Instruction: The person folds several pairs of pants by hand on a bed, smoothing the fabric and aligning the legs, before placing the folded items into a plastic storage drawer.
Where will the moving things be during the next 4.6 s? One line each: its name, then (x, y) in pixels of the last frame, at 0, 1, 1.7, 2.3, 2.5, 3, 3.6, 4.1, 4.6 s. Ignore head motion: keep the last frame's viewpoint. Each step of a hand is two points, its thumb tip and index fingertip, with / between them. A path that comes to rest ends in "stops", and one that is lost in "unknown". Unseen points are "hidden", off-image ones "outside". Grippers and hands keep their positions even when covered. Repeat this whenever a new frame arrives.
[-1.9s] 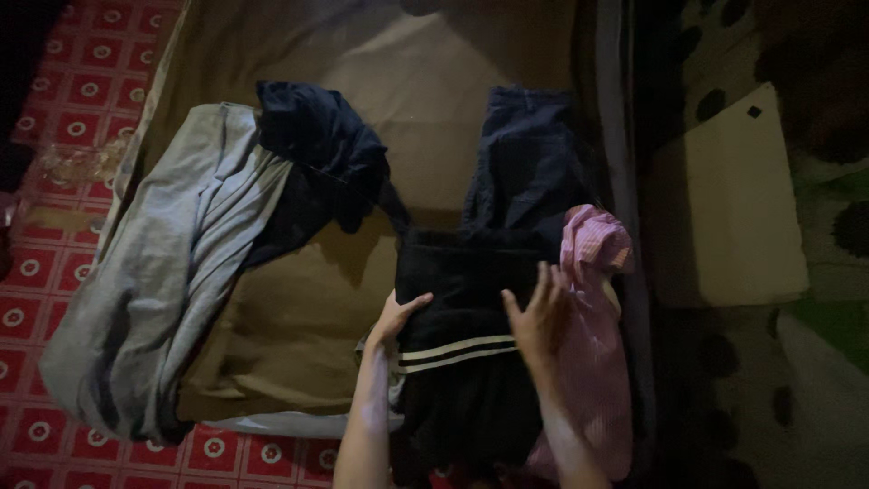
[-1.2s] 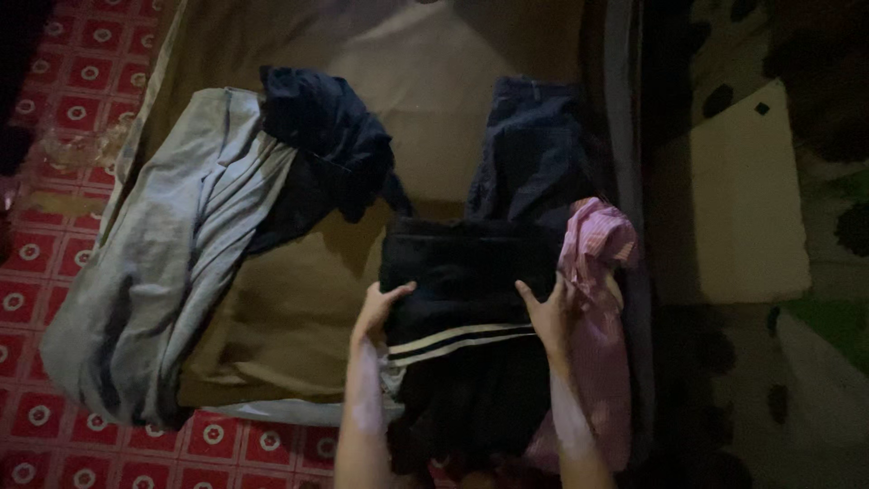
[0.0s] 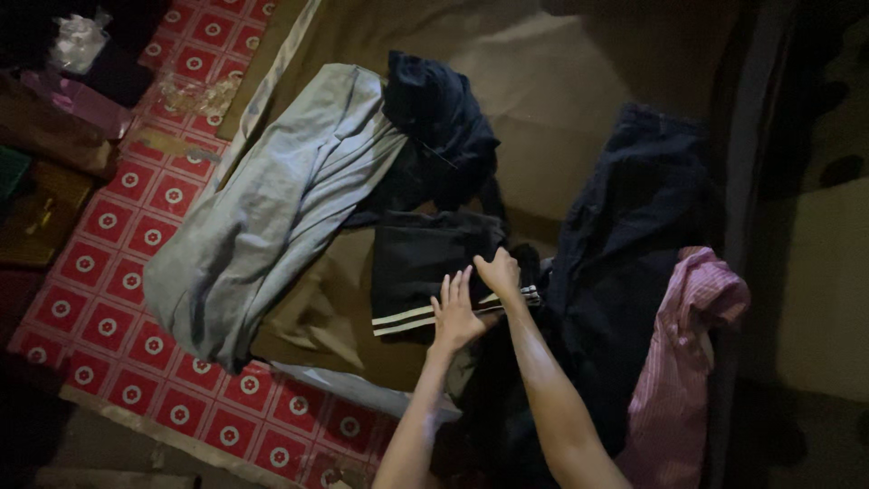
black track pants with white stripes: (441, 269) (416, 283) (437, 278) (488, 283) (485, 282) (480, 287) (490, 273) (492, 270) (458, 360)
left hand: (497, 318)/(467, 269) (293, 278)/(278, 277) (357, 293)/(317, 279) (512, 285)/(514, 277) (504, 308)/(500, 272) (431, 314)/(418, 304) (448, 270)/(426, 262) (470, 258)/(463, 249) (390, 385)/(398, 342)
right hand: (477, 259)/(499, 255) (350, 306)/(350, 279) (387, 293)/(394, 264) (530, 278)/(548, 267) (498, 269)/(513, 235) (444, 250)/(453, 217) (514, 249)/(559, 237) (528, 258)/(522, 256) (504, 348)/(481, 311)

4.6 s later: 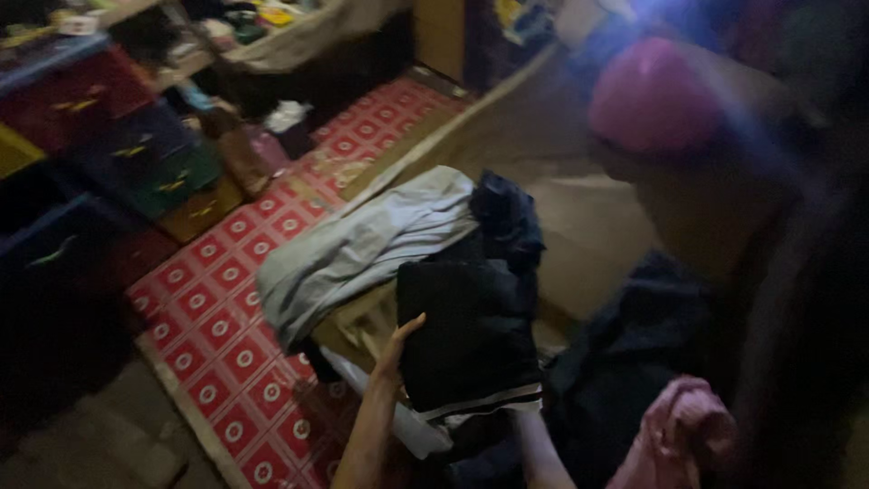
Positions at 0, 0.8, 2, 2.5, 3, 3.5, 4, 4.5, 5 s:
black track pants with white stripes: (466, 336) (388, 363) (6, 323) outside outside outside outside outside hidden
left hand: (421, 316)/(427, 312) (368, 351)/(332, 317) outside outside outside outside outside outside (41, 228)/(74, 229)
right hand: (502, 333)/(489, 320) (431, 329)/(443, 285) (57, 299)/(48, 276) outside outside outside (3, 224)/(9, 203) (14, 150)/(15, 137) (18, 279)/(40, 252)

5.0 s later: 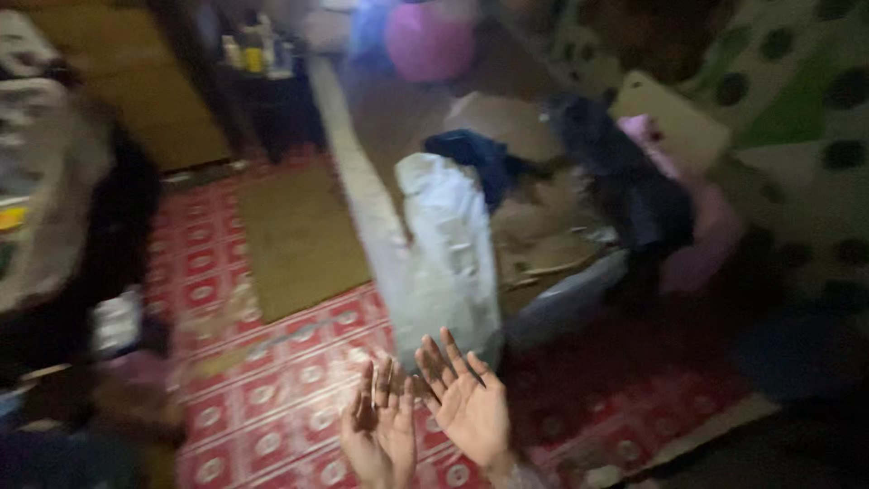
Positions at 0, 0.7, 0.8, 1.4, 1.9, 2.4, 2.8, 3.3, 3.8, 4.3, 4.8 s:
light gray sweatpants: (448, 265) (448, 265) (448, 265) (448, 265) (448, 265) (478, 210) (480, 206) (488, 206) (499, 211) (496, 205) (473, 240)
left hand: (351, 399)/(367, 366) (528, 259)/(539, 249) (525, 247)/(535, 238) (514, 216)/(509, 214) (472, 226)/(449, 227) (507, 205)/(493, 209) (508, 207)/(507, 209) (524, 210)/(515, 204) (489, 270)/(486, 286) (497, 292)/(499, 306) (500, 320)/(503, 332)
right hand: (471, 357)/(444, 330) (601, 247)/(589, 232) (593, 232)/(580, 219) (531, 192)/(520, 194) (484, 186)/(491, 184) (508, 208)/(500, 210) (495, 182)/(499, 165) (508, 183)/(502, 182) (533, 172)/(531, 153) (490, 298)/(472, 302) (434, 324)/(422, 326)

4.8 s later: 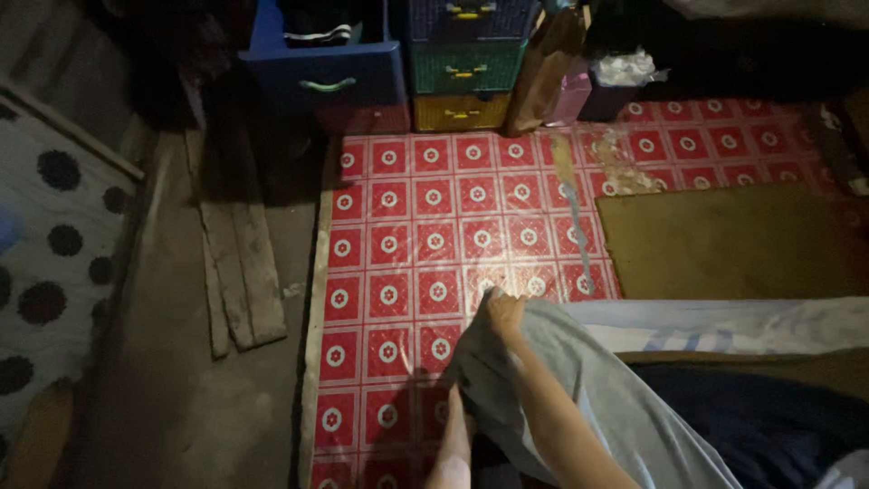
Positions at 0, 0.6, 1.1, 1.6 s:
light gray sweatpants: (584, 401) (598, 429) (625, 466) outside
left hand: (460, 370)/(451, 371) (544, 387)/(542, 358) outside outside
right hand: (493, 299)/(498, 288) (674, 442)/(678, 411) outside outside

